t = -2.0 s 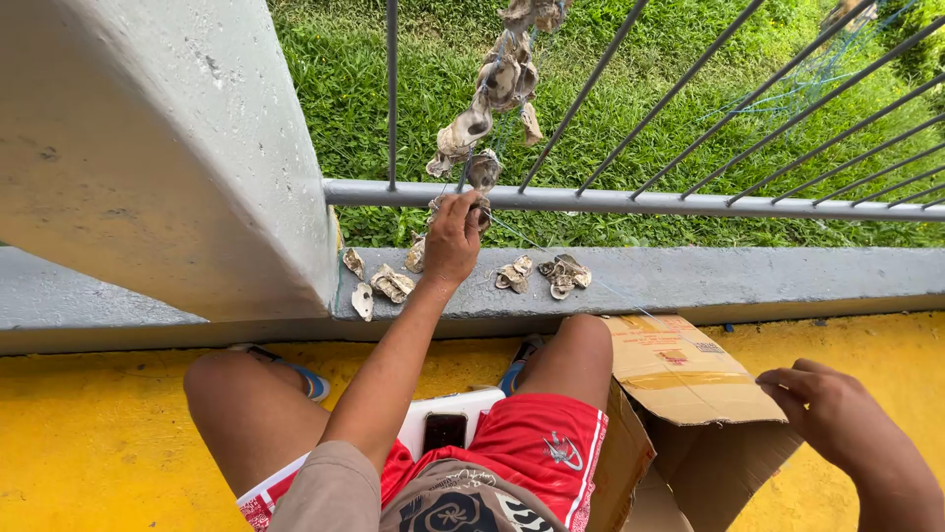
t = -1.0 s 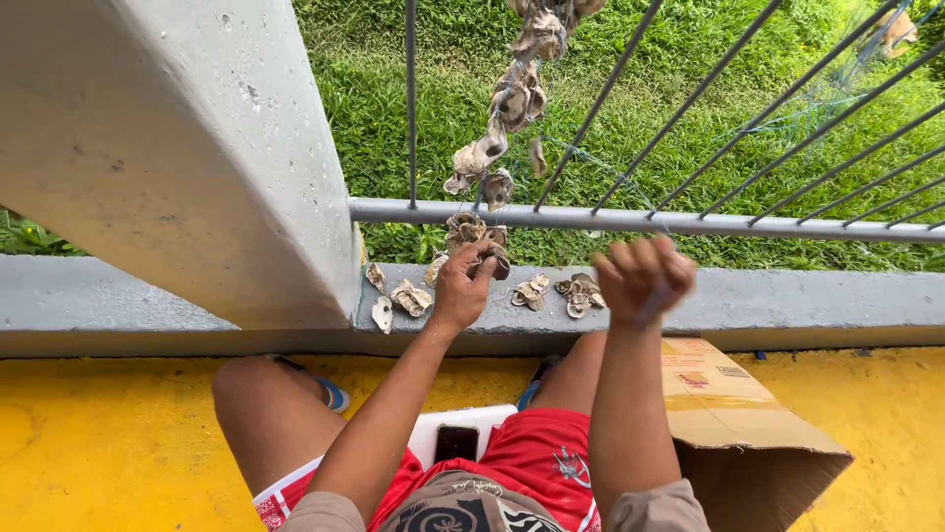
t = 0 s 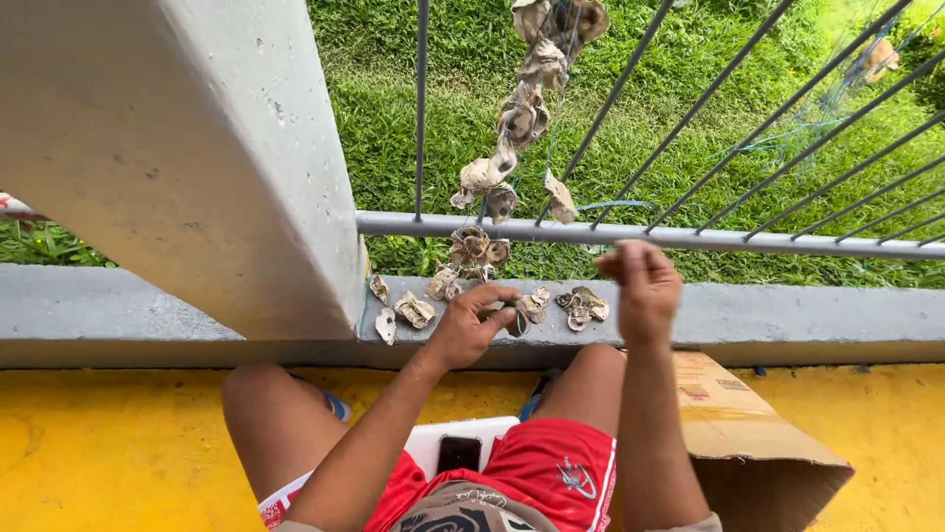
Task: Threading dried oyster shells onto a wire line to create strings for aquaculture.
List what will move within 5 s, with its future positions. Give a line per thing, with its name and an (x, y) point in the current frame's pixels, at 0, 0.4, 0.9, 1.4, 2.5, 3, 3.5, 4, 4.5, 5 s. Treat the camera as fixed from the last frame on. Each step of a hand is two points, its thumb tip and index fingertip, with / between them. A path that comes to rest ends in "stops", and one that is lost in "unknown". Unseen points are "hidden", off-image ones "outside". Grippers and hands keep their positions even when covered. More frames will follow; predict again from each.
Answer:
dark cupped oyster shell: (515, 319) (518, 311) (521, 299) (506, 295) (513, 276) (512, 261) (517, 266) stops
thin blue line: (608, 207) (508, 261) (543, 279) (580, 341) (557, 273) (540, 306) (546, 307) (558, 296) (554, 358) (530, 249)
left hand: (512, 313)/(520, 302) (513, 308)/(519, 295) (517, 302)/(525, 282) (498, 298)/(510, 279) (507, 274)/(512, 261) (506, 260)/(509, 244) (514, 266)/(516, 247) stops
right hand: (632, 248)/(621, 246) (530, 269)/(518, 268) (545, 286)/(540, 278) (552, 293)/(547, 289) (580, 336)/(589, 324) (531, 316)/(557, 325) (539, 323)/(564, 329) (569, 344)/(562, 343) (608, 524)/(620, 530) (530, 285)/(531, 261)

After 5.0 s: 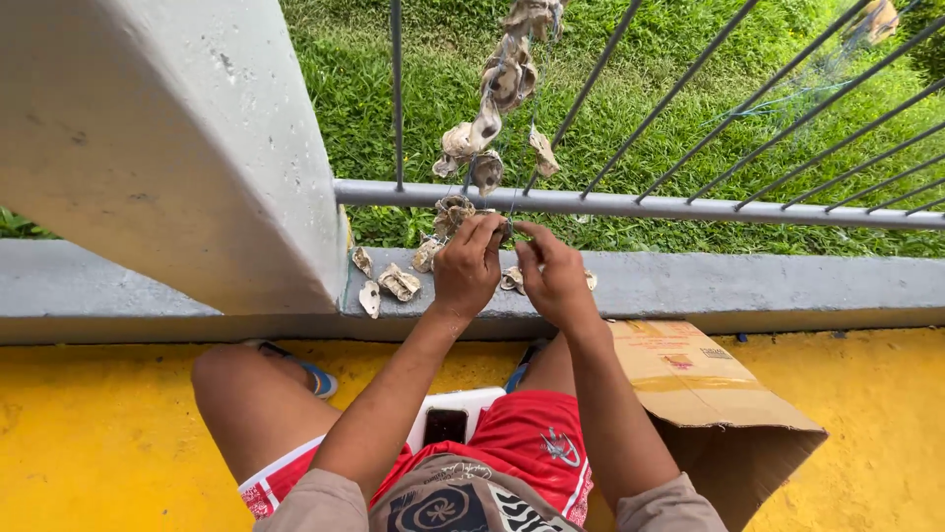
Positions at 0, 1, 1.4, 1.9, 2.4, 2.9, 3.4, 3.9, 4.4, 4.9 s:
dark cupped oyster shell: (503, 231) (516, 235) (515, 238) (493, 223) (492, 226) (492, 208) (497, 173) stops
broad tan oyster shell: (399, 282) (399, 282) (399, 282) (399, 282) (399, 282) (404, 278) (407, 275) (408, 252) (418, 263) (436, 271)
thin blue line: (512, 214) (529, 236) (492, 320) (475, 316) (478, 313) (484, 273) (490, 317) (498, 328) (476, 337) (510, 300)
left hand: (497, 231)/(499, 217) (499, 245)/(508, 228) (505, 237)/(509, 222) (486, 217)/(500, 211) (480, 213)/(493, 221) (452, 207)/(465, 209) (402, 291)/(402, 272) (403, 254)/(400, 251) (407, 257)/(412, 257) (435, 279)/(428, 262)
right hand: (513, 253)/(514, 227) (547, 237)/(550, 228) (518, 243)/(519, 249) (502, 236)/(509, 246) (501, 246)/(500, 252) (488, 296)/(480, 295) (481, 346)/(480, 350) (477, 363)/(483, 374) (497, 322)/(493, 322) (502, 302)/(501, 294)

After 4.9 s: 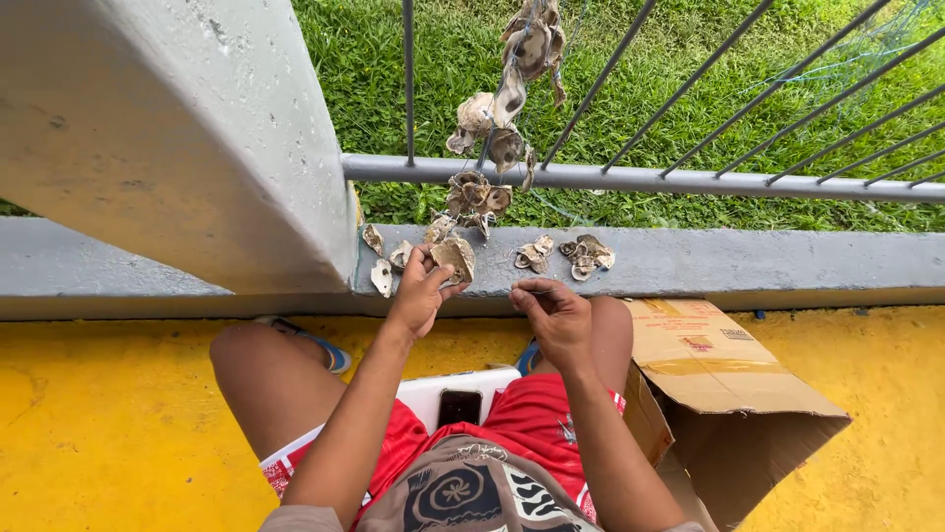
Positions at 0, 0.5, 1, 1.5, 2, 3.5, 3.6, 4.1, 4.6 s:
broad tan oyster shell: (452, 260) (447, 261) (428, 282) (450, 284) (459, 297) (479, 306) (474, 302) (472, 277) (476, 268)
thin blue line: (529, 291) (542, 293) (526, 298) (491, 305) (496, 277) (493, 325) (504, 333) (549, 343) (584, 326)
left hand: (450, 267)/(443, 249) (452, 270)/(435, 246) (427, 283)/(420, 273) (456, 289)/(446, 266) (482, 316)/(482, 297) (472, 294)/(476, 292) (469, 296)/(474, 290) (471, 278)/(470, 267) (478, 265)/(474, 251)
right hand: (520, 293)/(519, 285) (528, 295)/(529, 287) (535, 303)/(535, 293) (490, 310)/(491, 300) (482, 293)/(480, 284) (488, 337)/(490, 356) (516, 355)/(512, 379) (631, 417)/(625, 446) (662, 375)/(660, 395)

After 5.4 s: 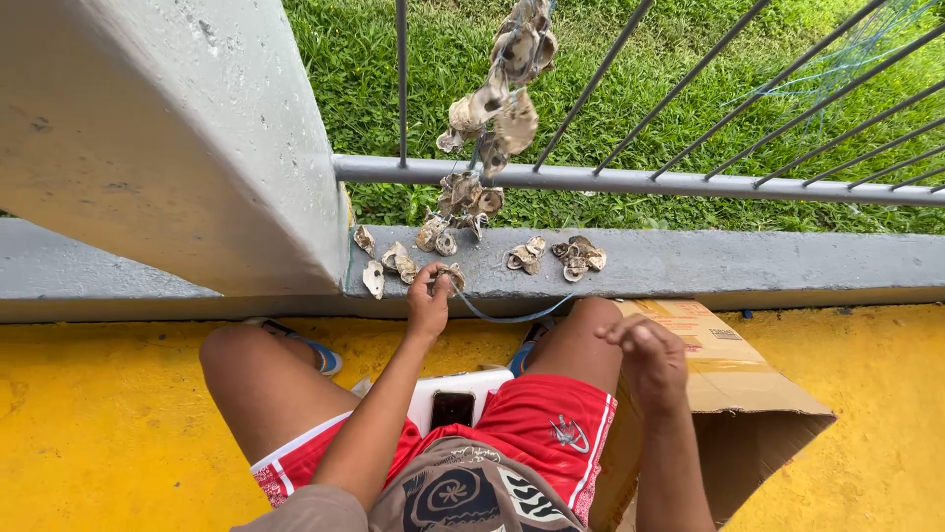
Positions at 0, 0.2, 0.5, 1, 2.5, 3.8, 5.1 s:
broad tan oyster shell: (450, 276) (456, 284) (459, 292) (458, 281) (445, 279) (462, 291) (451, 293)
thin blue line: (514, 319) (489, 320) (470, 317) (476, 307) (484, 294) (481, 243) (480, 259)
left hand: (448, 276)/(445, 269) (452, 280)/(451, 274) (454, 286)/(452, 279) (454, 281)/(450, 276) (444, 280)/(437, 269) (466, 286)/(457, 279) (456, 293)/(448, 282)
right hand: (639, 336)/(629, 350) (507, 328)/(506, 304) (482, 332)/(482, 324) (501, 329)/(499, 327) (512, 308)/(508, 305) (494, 232)/(492, 227) (504, 281)/(495, 267)

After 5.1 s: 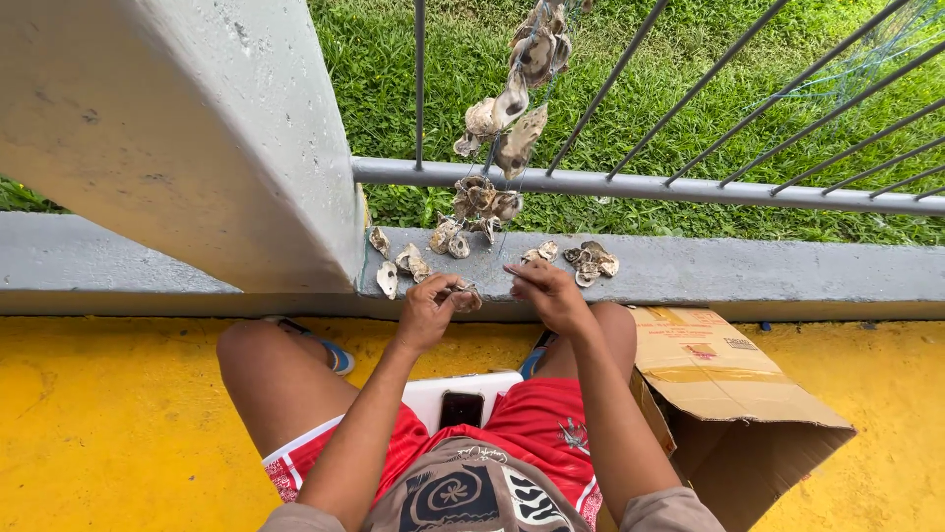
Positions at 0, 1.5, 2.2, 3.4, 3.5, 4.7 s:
broad tan oyster shell: (465, 297) (471, 306) (473, 304) (511, 228) stops
gray curved oyster shell: (409, 259) (409, 259) (409, 259) (409, 253) (410, 260) (437, 264)
thin blue line: (495, 263) (468, 338) (487, 321) (506, 321) (504, 321) (497, 306)
left hand: (470, 296)/(463, 285) (475, 303)/(470, 290) (481, 299)/(480, 286) (399, 245)/(405, 237) (400, 246)/(407, 243) (431, 269)/(417, 253)
right hand: (517, 285)/(509, 271) (489, 314)/(463, 333) (475, 321)/(473, 320) (497, 347)/(494, 354) (495, 348)/(492, 356) (512, 298)/(507, 295)

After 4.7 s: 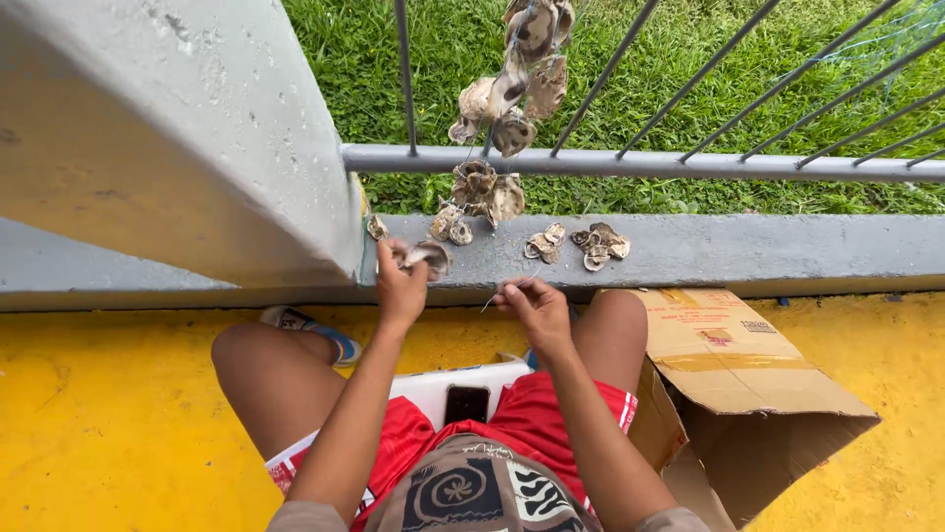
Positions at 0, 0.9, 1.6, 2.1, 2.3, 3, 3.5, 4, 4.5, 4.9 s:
gray curved oyster shell: (427, 259) (458, 321) (473, 315) (475, 325) (454, 313) (456, 325) (453, 316) (447, 319) (446, 320) (458, 331)
thin blue line: (492, 300) (503, 297) (507, 285) (484, 295) (479, 345) (477, 325) (481, 301) (478, 303) (477, 319) (484, 315)
left hand: (421, 262)/(406, 246) (463, 322)/(456, 310) (485, 320)/(482, 309) (490, 328)/(484, 320) (464, 314)/(460, 299) (456, 328)/(454, 317) (465, 320)/(460, 307) (460, 316)/(458, 305) (453, 320)/(447, 307) (465, 331)/(461, 319)
right hand: (508, 292)/(503, 288) (499, 303)/(503, 295) (496, 307)/(486, 306) (496, 339)/(504, 346) (498, 373)/(504, 375) (490, 329)/(490, 324) (495, 294)/(495, 294) (501, 292)/(501, 291) (497, 313)/(498, 310) (500, 310)/(497, 312)

